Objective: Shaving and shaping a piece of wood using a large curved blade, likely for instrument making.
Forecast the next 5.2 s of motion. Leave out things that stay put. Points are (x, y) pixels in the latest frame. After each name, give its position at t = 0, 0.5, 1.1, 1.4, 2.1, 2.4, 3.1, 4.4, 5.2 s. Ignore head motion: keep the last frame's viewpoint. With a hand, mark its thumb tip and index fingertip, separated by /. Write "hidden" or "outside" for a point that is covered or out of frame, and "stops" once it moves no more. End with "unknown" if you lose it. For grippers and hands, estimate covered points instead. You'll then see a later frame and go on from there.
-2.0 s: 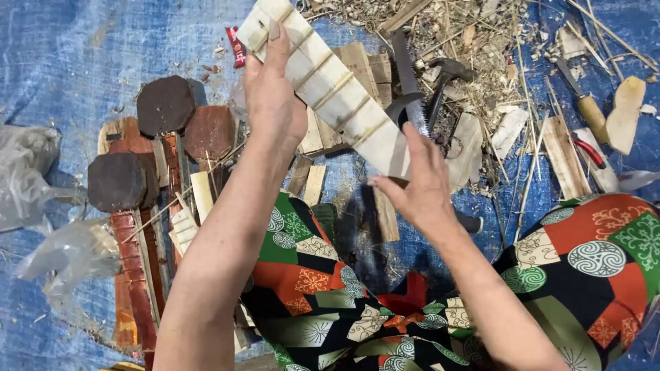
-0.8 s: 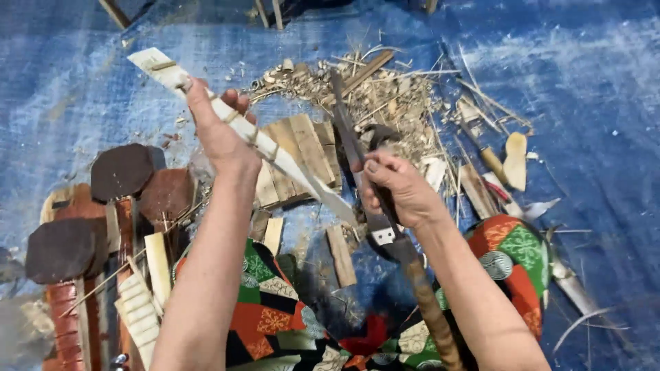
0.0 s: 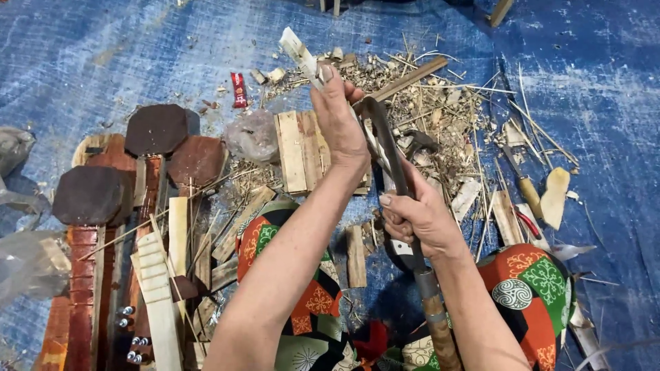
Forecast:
pale tapered wooden fretboard: (356, 122) (340, 97) (346, 111) (355, 123) (296, 150) (296, 156) (309, 139) (290, 93) (287, 96)
curved sickle blade with wooden handle: (418, 253) (414, 260) (414, 271) (418, 271) (387, 238) (388, 240) (373, 240) stops
left hand: (330, 78)/(341, 78) (336, 76)/(330, 59) (341, 67)/(359, 69) (349, 63)/(366, 80) (279, 80)/(298, 83) (278, 84)/(291, 79) (294, 86)/(315, 96) (291, 85)/(304, 75) (288, 85)/(301, 75)
right hand: (385, 203)/(382, 152) (380, 202)/(383, 149) (371, 208)/(382, 150) (377, 210)/(385, 155) (360, 174)/(365, 176) (359, 176)/(352, 163) (381, 172)/(381, 175) (405, 161)/(400, 163) (401, 150)/(404, 157)

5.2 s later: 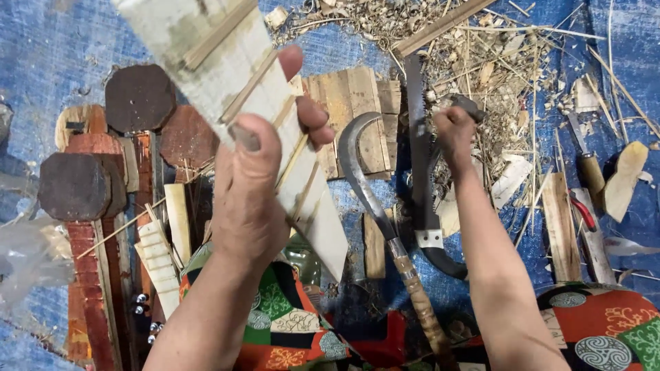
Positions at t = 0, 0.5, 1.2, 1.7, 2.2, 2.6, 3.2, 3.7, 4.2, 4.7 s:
pale tapered wooden fretboard: (264, 118) (288, 160) (288, 206) (283, 181) (288, 132) (299, 103) (377, 132) (370, 130) (373, 137) (347, 127)
curved sickle blade with wooden handle: (393, 242) (393, 242) (393, 242) (393, 242) (435, 249) (431, 314) (428, 341) (421, 328) (423, 322) (423, 320)
left hand: (257, 117)/(293, 61) (265, 120)/(291, 41) (261, 132)/(306, 84) (233, 92)/(278, 80) (153, 69)/outside (209, 54)/outside (257, 47)/(323, 21) (270, 49)/(349, 40) (289, 56)/(349, 54) (326, 48)/(370, 48)
right hand: (438, 118)/(442, 130) (370, 153)/(370, 157) (375, 152)/(376, 157) (377, 171)/(387, 157) (408, 141)/(404, 121) (392, 250)/(390, 143) (356, 264)/(399, 133) (357, 265)/(378, 146) (364, 247)/(384, 143) (359, 251)/(387, 144)

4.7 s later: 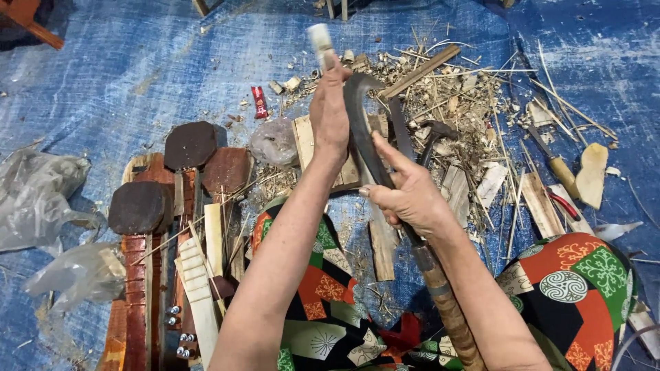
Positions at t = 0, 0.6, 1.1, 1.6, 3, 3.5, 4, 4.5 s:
pale tapered wooden fretboard: (349, 118) (315, 153) (308, 158) (306, 136) (347, 125) (324, 152) (307, 157) (313, 145)
curved sickle blade with wooden handle: (417, 242) (400, 235) (401, 231) (398, 230) (398, 239) (405, 224) (396, 227) (399, 219)
left hand: (333, 70)/(357, 78) (288, 93)/(298, 75) (276, 98)/(291, 84) (258, 95)/(283, 76) (292, 89)/(340, 84) (289, 88)/(307, 84) (269, 99)/(291, 90) (266, 100)/(296, 77)
right hand: (364, 196)/(375, 133) (369, 180)/(367, 165) (366, 170)/(365, 159) (368, 153)/(352, 152) (344, 190)/(352, 133) (373, 151)/(363, 130) (360, 152)/(361, 151) (365, 136)/(355, 134)

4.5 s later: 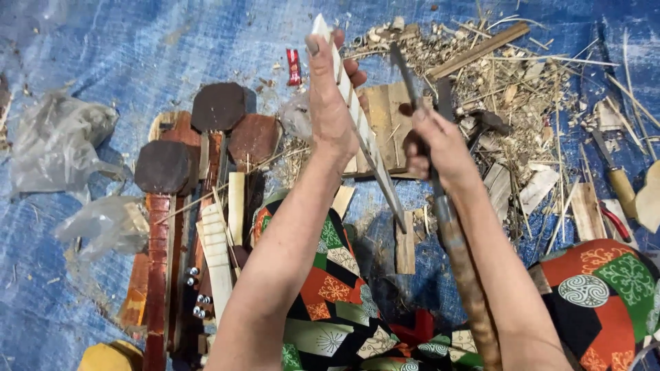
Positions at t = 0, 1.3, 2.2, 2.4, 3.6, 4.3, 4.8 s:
pale tapered wooden fretboard: (357, 115) (401, 97) (354, 130) (354, 130) (418, 109) (436, 126) (421, 138)
curved sickle blade with wooden handle: (443, 211) (445, 239) (440, 211) (438, 211) (453, 249) (452, 253) (465, 240)
left hand: (313, 57)/(346, 32) (354, 60)/(388, 42) (312, 56)/(326, 41) (314, 62)/(328, 40) (357, 75)/(397, 45) (346, 81)/(399, 48) (400, 80)/(431, 65)
right hand: (415, 110)/(401, 106) (390, 173)/(401, 103) (416, 127)/(416, 125) (410, 130)/(408, 120) (419, 157)/(415, 101) (415, 161)/(415, 95) (432, 143)/(427, 87)

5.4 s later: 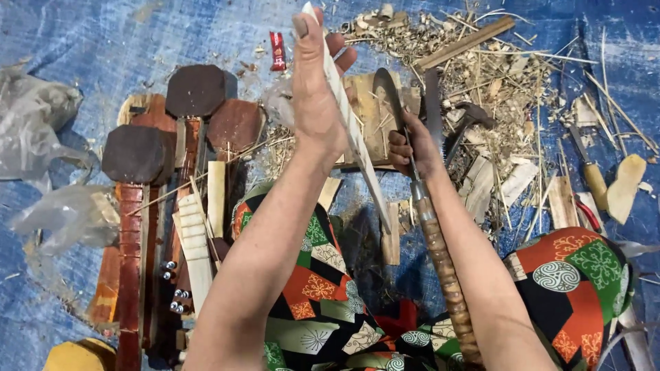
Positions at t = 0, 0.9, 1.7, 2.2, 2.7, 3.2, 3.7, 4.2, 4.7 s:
pale tapered wooden fretboard: (349, 117) (391, 105) (416, 112) (416, 110) (421, 137) (407, 129) (402, 121) (413, 130) (411, 130)
curved sickle blade with wooden handle: (422, 201) (455, 238) (457, 267) (460, 265) (465, 260) (461, 259) (460, 264) (455, 265) (467, 265)
left hand: (304, 44)/(322, 6) (344, 59)/(381, 14) (368, 83)/(400, 24) (368, 84)/(399, 32) (375, 82)/(413, 48) (379, 89)/(407, 46) (382, 85)/(390, 40) (383, 98)/(395, 38) (389, 90)/(414, 50)
right hand: (404, 112)/(398, 109) (430, 131)/(400, 94) (425, 170)/(403, 88) (428, 173)/(407, 87) (415, 169)/(417, 86) (449, 157)/(405, 85) (448, 156)/(420, 93) (419, 172)/(411, 99) (420, 178)/(422, 88)

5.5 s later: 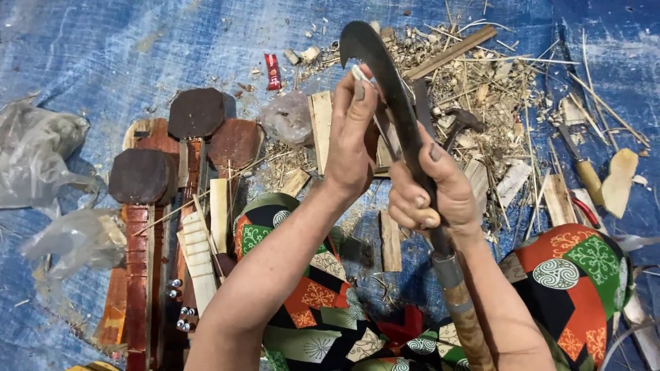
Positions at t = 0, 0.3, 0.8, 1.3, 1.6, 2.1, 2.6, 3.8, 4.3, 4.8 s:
pale tapered wooden fretboard: (384, 129) (386, 141) (388, 141) (400, 176) (380, 169) (344, 152) (353, 149) (388, 140) (394, 140) (390, 146)
curved sickle blade with wooden handle: (438, 239) (440, 244) (439, 245) (444, 241) (446, 237) (425, 205) (419, 209) (430, 255) (424, 258) (418, 260)
left hand: (362, 93)/(378, 71) (375, 95)/(376, 67) (379, 98)/(382, 65) (374, 94)/(391, 89) (395, 106)/(395, 77) (324, 76)/(351, 61) (308, 83)/(368, 53) (320, 79)/(357, 98) (316, 79)/(347, 96) (314, 85)/(353, 99)
right hand: (425, 149)/(399, 113) (433, 153)/(402, 119) (415, 157)/(391, 108) (405, 161)/(398, 101) (420, 146)/(398, 95) (406, 118)/(401, 122) (392, 126)/(385, 135) (411, 178)/(378, 134) (405, 181)/(376, 135) (380, 201)/(373, 140)

